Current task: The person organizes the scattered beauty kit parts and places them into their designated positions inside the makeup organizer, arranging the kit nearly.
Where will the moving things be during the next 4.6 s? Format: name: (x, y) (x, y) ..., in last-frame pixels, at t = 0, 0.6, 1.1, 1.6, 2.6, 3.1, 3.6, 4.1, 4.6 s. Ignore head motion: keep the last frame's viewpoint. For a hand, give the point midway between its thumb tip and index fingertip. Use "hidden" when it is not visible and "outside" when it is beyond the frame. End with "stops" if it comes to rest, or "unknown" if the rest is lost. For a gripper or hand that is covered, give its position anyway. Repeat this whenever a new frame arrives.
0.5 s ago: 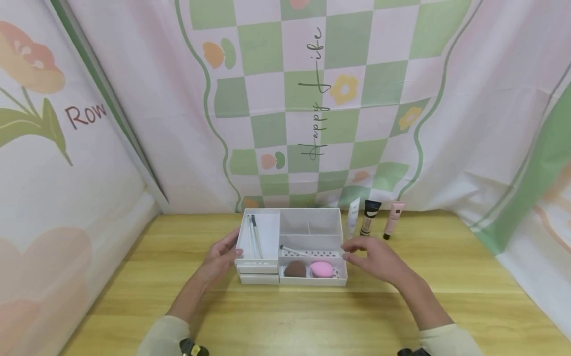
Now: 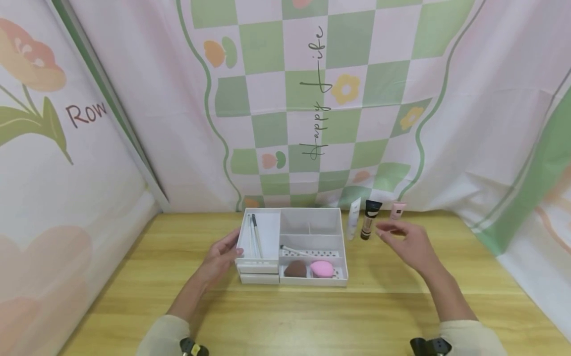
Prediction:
pink cosmetic tube with black cap: (394, 217) (394, 217) (393, 220) (393, 221) (399, 203) (390, 188) (354, 182) (312, 198) (291, 214)
right hand: (389, 228) (422, 205) (411, 205) (404, 209) (414, 189) (406, 174) (367, 171) (325, 185) (304, 204)

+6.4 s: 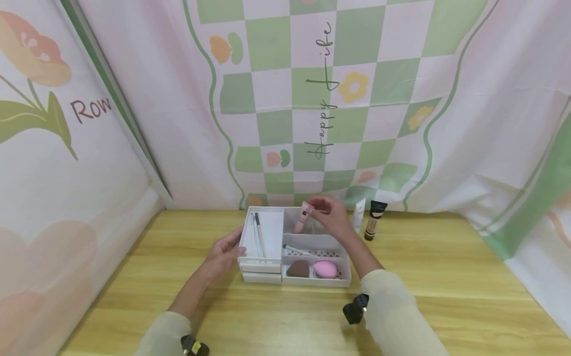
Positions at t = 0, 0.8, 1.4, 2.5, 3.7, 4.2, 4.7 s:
right hand: (320, 205) (305, 211) (306, 215) (319, 217) (319, 213) (362, 190) (398, 192)

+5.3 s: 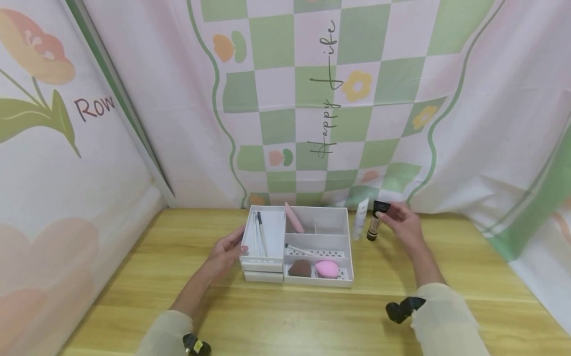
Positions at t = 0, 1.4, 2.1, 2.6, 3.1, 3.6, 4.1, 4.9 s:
black and beige foundation tube: (376, 221) (382, 194) (333, 205) (320, 220) stops
right hand: (394, 209) (395, 186) (345, 198) (332, 210) (334, 213) (336, 214) (337, 213) (378, 188)

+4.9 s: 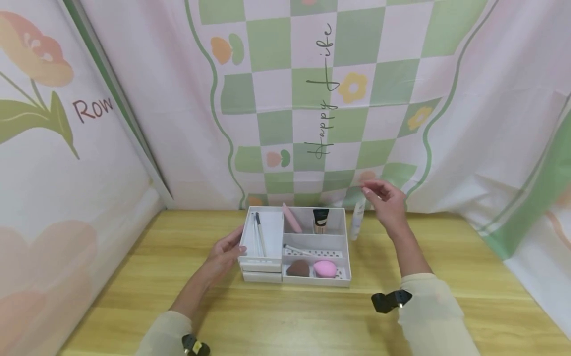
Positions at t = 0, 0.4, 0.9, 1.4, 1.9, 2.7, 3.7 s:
white cosmetic tube: (358, 219) (358, 219) (358, 219) (358, 221) (364, 208) (344, 208) (341, 220)
right hand: (374, 188) (381, 198) (370, 208) (373, 210) (381, 199) (361, 198) (355, 214)

